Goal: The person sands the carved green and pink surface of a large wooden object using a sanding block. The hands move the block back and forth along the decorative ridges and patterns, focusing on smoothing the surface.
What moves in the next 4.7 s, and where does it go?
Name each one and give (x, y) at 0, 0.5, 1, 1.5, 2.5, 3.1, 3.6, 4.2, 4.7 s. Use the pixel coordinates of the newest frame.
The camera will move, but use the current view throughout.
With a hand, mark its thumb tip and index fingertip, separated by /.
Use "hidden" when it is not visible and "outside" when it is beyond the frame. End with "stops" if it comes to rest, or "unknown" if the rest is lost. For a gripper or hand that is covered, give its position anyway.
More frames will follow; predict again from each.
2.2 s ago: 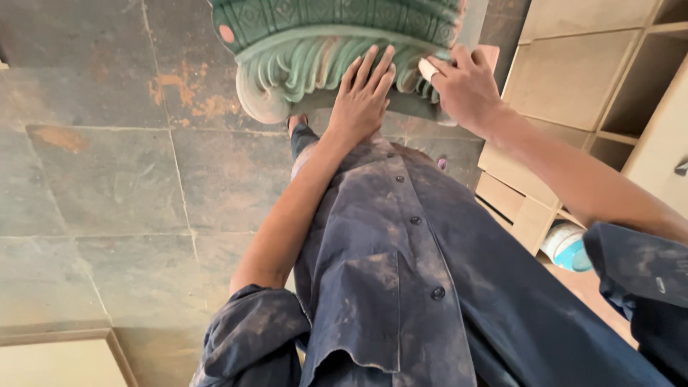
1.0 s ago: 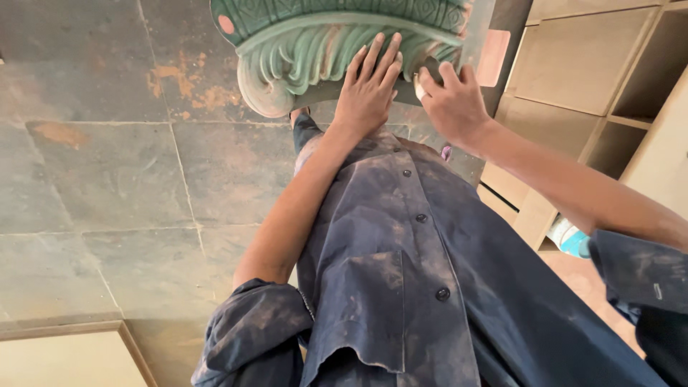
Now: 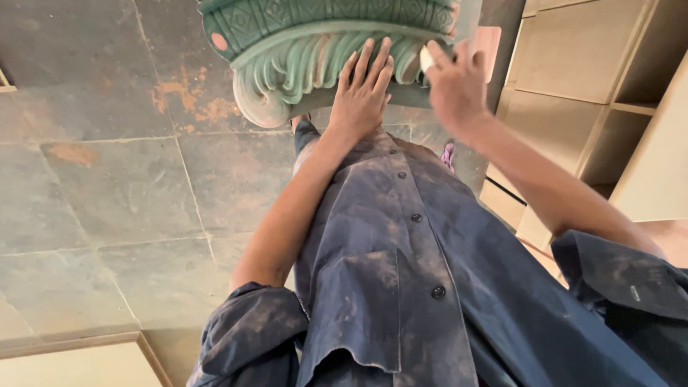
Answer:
small dark grey sanding pad: (443, 48) (438, 53) (435, 46) (408, 70) hidden hidden hidden hidden (366, 56)
left hand: (387, 95)/(388, 59) (386, 95)/(388, 59) (384, 96)/(385, 58) (395, 71)/(385, 62) (379, 66)/(370, 64) (375, 61)/(378, 56) (367, 70)/(366, 61) (376, 51)/(375, 44) (363, 71)/(352, 55)
right hand: (434, 88)/(424, 75) (426, 88)/(423, 83) (425, 85)/(421, 79) (413, 68)/(407, 52) (394, 74)/(449, 58) (398, 72)/(443, 59) (404, 68)/(445, 53) (403, 68)/(445, 53) (398, 65)/(444, 52)

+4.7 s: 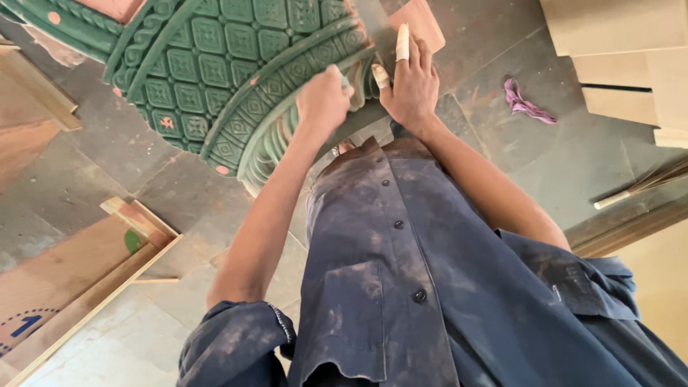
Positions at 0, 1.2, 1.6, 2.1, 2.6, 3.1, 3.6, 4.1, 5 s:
small dark grey sanding pad: (345, 80) (331, 129) (342, 100) (357, 58) (351, 70) (356, 60) (343, 71) (354, 70) (352, 79)
left hand: (350, 92)/(335, 87) (335, 98)/(328, 93) (345, 92)/(333, 92) (346, 71)/(342, 68) (354, 72)/(346, 67) (354, 73)/(344, 72) (351, 74)/(338, 76) (353, 75)/(341, 78) (355, 80)/(344, 80)
right hand: (375, 67)/(407, 27) (366, 75)/(400, 34) (368, 74)/(399, 33) (376, 73)/(401, 36) (387, 74)/(402, 42) (382, 77)/(399, 46) (379, 77)/(396, 47) (375, 78)/(398, 45) (377, 84)/(393, 58)

